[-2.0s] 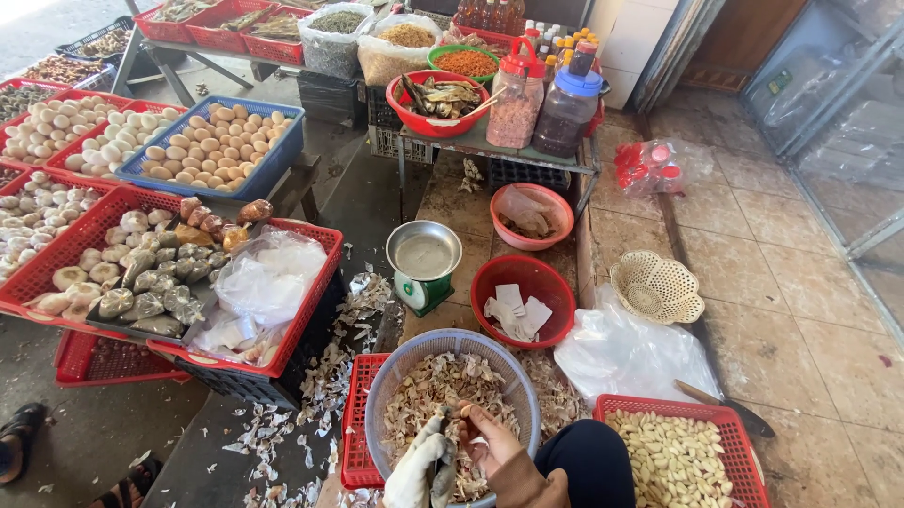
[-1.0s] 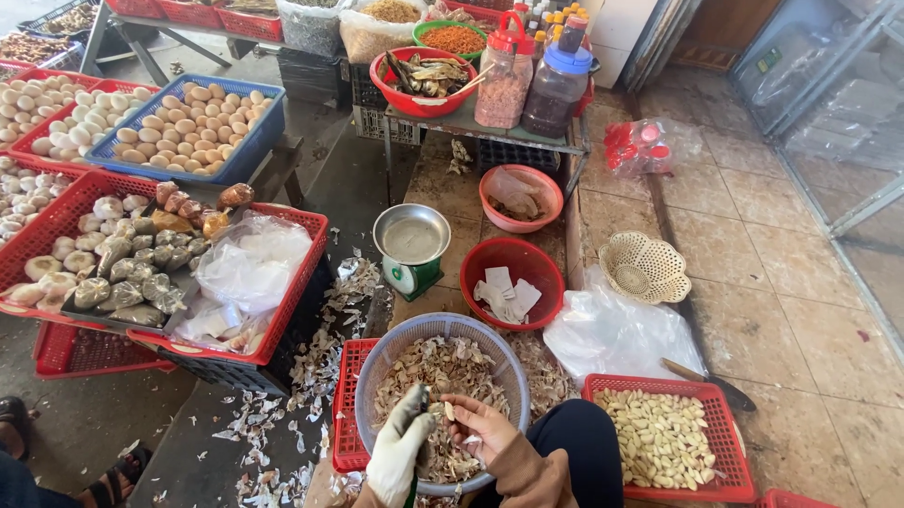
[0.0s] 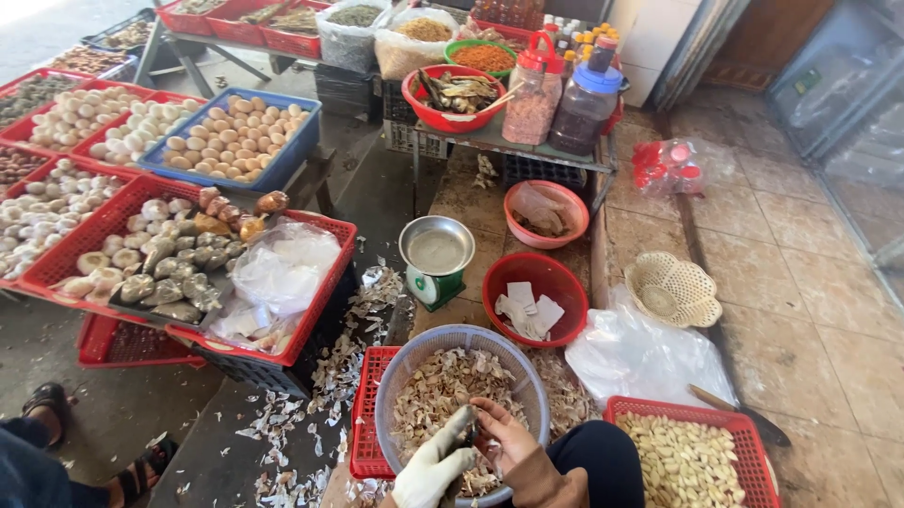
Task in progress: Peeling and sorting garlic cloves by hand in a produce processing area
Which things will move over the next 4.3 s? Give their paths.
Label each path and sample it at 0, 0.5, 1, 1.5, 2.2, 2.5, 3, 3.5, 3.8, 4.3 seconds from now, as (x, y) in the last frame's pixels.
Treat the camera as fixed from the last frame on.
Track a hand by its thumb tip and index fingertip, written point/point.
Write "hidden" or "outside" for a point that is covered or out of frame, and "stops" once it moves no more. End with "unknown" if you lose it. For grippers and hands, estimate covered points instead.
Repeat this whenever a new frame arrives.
small green-handled knife: (458, 449) (466, 441) (436, 456) (452, 461) (468, 441) (448, 461) (440, 454) (465, 442) (461, 443) (429, 464)
left hand: (466, 457)/(466, 411) (465, 462)/(469, 420) (448, 435)/(442, 399) (460, 438)/(461, 406) (465, 459)/(470, 414) (455, 445)/(458, 410) (449, 437)/(446, 402) (464, 463)/(465, 417) (463, 455)/(462, 412) (436, 426)/(430, 393)
right hand: (483, 415)/(474, 401) (485, 413)/(477, 401) (482, 416)/(475, 408) (474, 420)/(477, 410) (480, 415)/(473, 408) (478, 420)/(469, 410) (474, 428)/(473, 412) (480, 419)/(470, 405) (478, 424)/(467, 407) (568, 414)/(563, 404)

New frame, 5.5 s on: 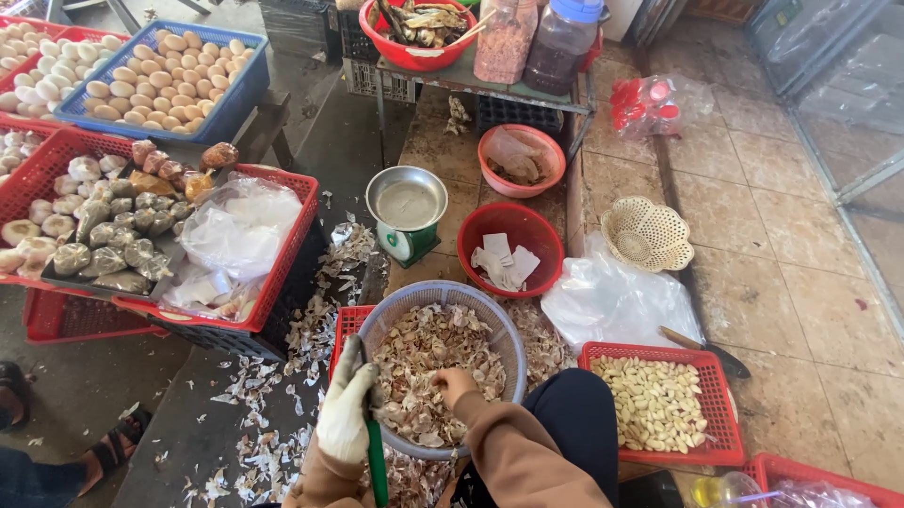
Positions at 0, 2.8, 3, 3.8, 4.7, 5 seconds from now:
small green-handled knife: (373, 426) (386, 398) (389, 398) (445, 425) (437, 421) (412, 419)
garlic clove: hidden hidden hidden (470, 371) (449, 379) (452, 370)
left hand: (371, 371)/(356, 335) (377, 382)/(380, 359) (380, 381)/(382, 359) (448, 414)/(451, 374) (439, 407)/(441, 385) (411, 386)/(408, 362)

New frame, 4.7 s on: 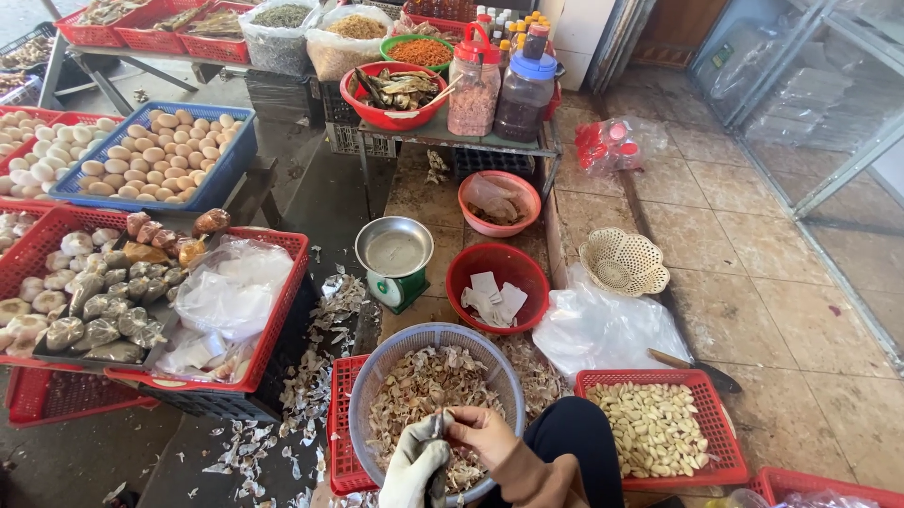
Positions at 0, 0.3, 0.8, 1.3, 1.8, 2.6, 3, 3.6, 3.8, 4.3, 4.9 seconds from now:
small green-handled knife: (438, 463) (413, 462) (444, 464) (437, 452) (444, 451) (447, 446) (442, 462) (439, 463) (445, 448) (451, 441) (432, 460)
left hand: (438, 448)/(439, 425) (409, 428)/(405, 404) (448, 458)/(443, 415) (450, 451)/(443, 418) (448, 452)/(447, 422) (451, 457)/(447, 418) (445, 446)/(448, 418) (440, 442)/(447, 418) (451, 458)/(447, 417) (455, 454)/(450, 416) (433, 434)/(444, 429)
right hand: (449, 431)/(440, 418) (456, 415)/(447, 401) (455, 421)/(452, 419) (459, 422)/(453, 410) (461, 431)/(444, 407) (463, 422)/(457, 424) (465, 422)/(460, 425) (465, 422)/(464, 426) (466, 420)/(462, 419) (468, 416)/(467, 416) (460, 425)/(456, 426)

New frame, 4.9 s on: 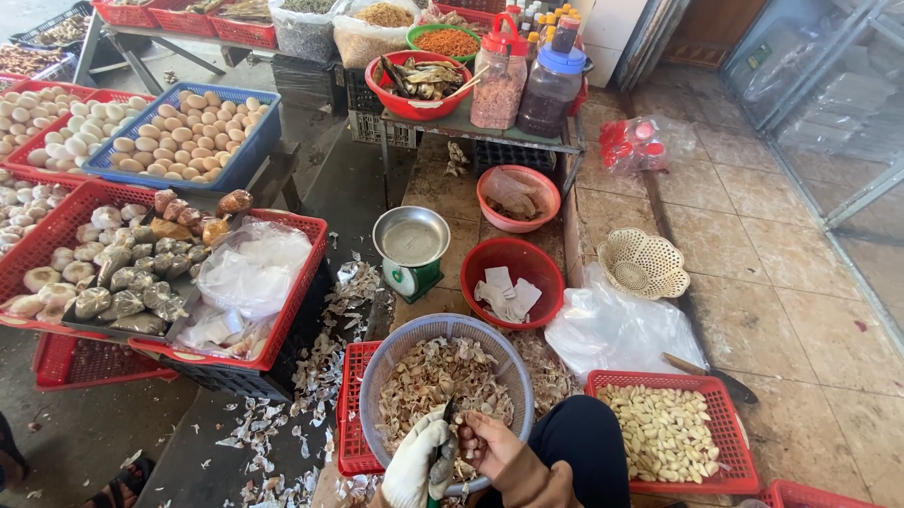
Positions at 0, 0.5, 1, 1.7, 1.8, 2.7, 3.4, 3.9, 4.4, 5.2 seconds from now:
small green-handled knife: (439, 449) (443, 459) (440, 460) (451, 457) (453, 454) (440, 454) (451, 456) (444, 458) (457, 459) (457, 455)
left hand: (442, 424)/(452, 420) (453, 437)/(458, 424) (449, 429)/(446, 390) (455, 433)/(456, 418) (460, 439)/(461, 415) (444, 427)/(443, 412) (454, 430)/(453, 403) (448, 428)/(445, 402) (466, 444)/(466, 409) (465, 443)/(457, 406)
right hand: (468, 417)/(464, 418) (466, 424)/(460, 414) (468, 422)/(462, 401) (465, 423)/(459, 409) (468, 417)/(462, 405) (468, 422)/(463, 402) (474, 414)/(475, 396) (579, 410)/(577, 385) (477, 418)/(466, 398) (475, 412)/(475, 403)

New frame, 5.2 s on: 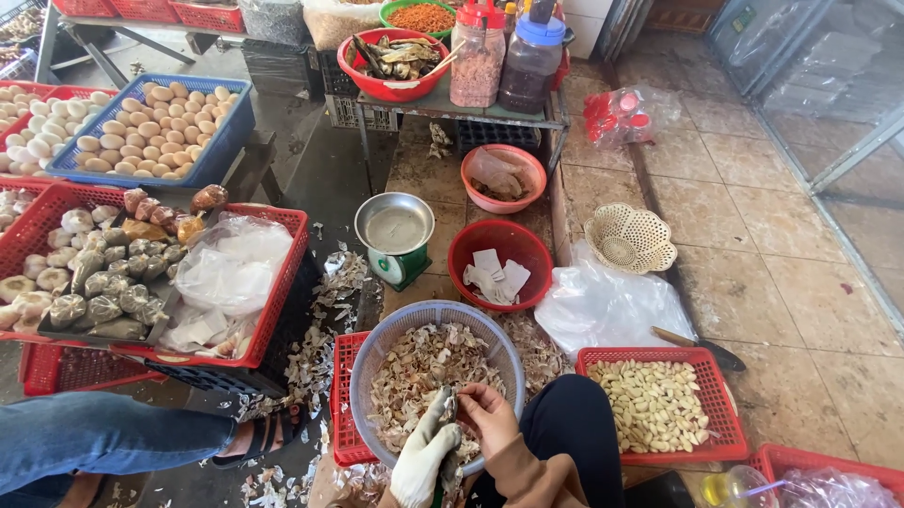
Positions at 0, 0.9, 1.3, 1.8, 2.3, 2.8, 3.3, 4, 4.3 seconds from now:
small green-handled knife: (446, 444) (440, 444) (415, 449) (452, 449) (451, 451) (442, 451) (415, 460) (414, 466) (422, 466)
garlic clove: (456, 401) (452, 404) (458, 408) (461, 401) (457, 407) (455, 401) (589, 370) hidden hidden
left hand: (454, 432)/(445, 395) (448, 432)/(451, 411) (419, 406)/(422, 390) (457, 438)/(456, 401) (455, 433)/(452, 405) (448, 426)/(456, 408) (410, 410)/(405, 391) (410, 415)/(404, 395) (432, 423)/(417, 391)
right hand: (465, 400)/(464, 390) (461, 405)/(452, 399) (464, 418)/(453, 393) (466, 405)/(459, 392) (463, 408)/(456, 395) (465, 404)/(457, 390) (588, 376)/(571, 366) (460, 409)/(454, 398) (449, 402)/(443, 395)

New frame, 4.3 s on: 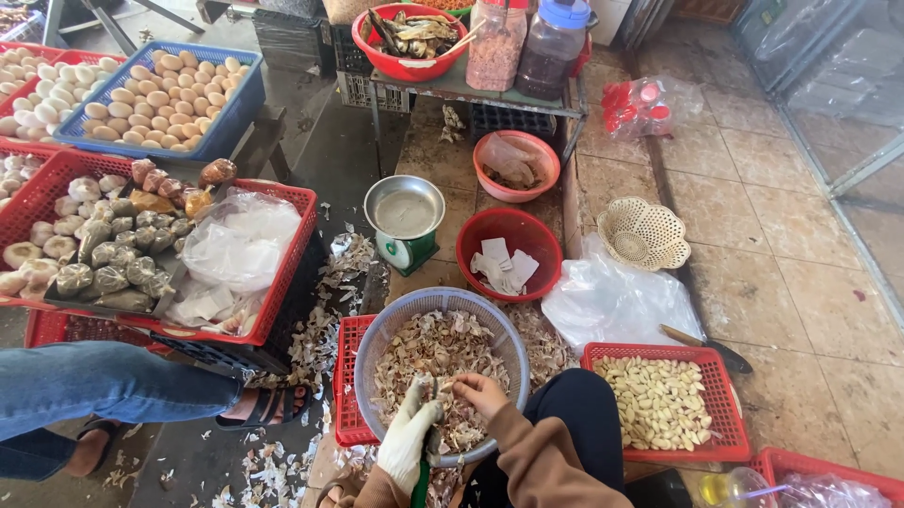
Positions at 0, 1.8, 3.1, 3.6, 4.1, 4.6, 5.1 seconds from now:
small green-handled knife: (427, 449) (438, 406) (403, 441) (448, 409) (444, 413) (441, 409) (435, 430)
left hand: (438, 407)/(424, 375) (442, 423)/(443, 398) (404, 385)/(401, 363) (451, 423)/(450, 381) (451, 423)/(444, 372) (445, 417)/(442, 380) (443, 410)/(443, 386)
right hand: (454, 388)/(448, 380) (453, 416)/(448, 394) (457, 398)/(447, 380) (463, 380)/(453, 373) (464, 378)/(454, 365) (461, 381)/(454, 373) (455, 400)/(454, 377)

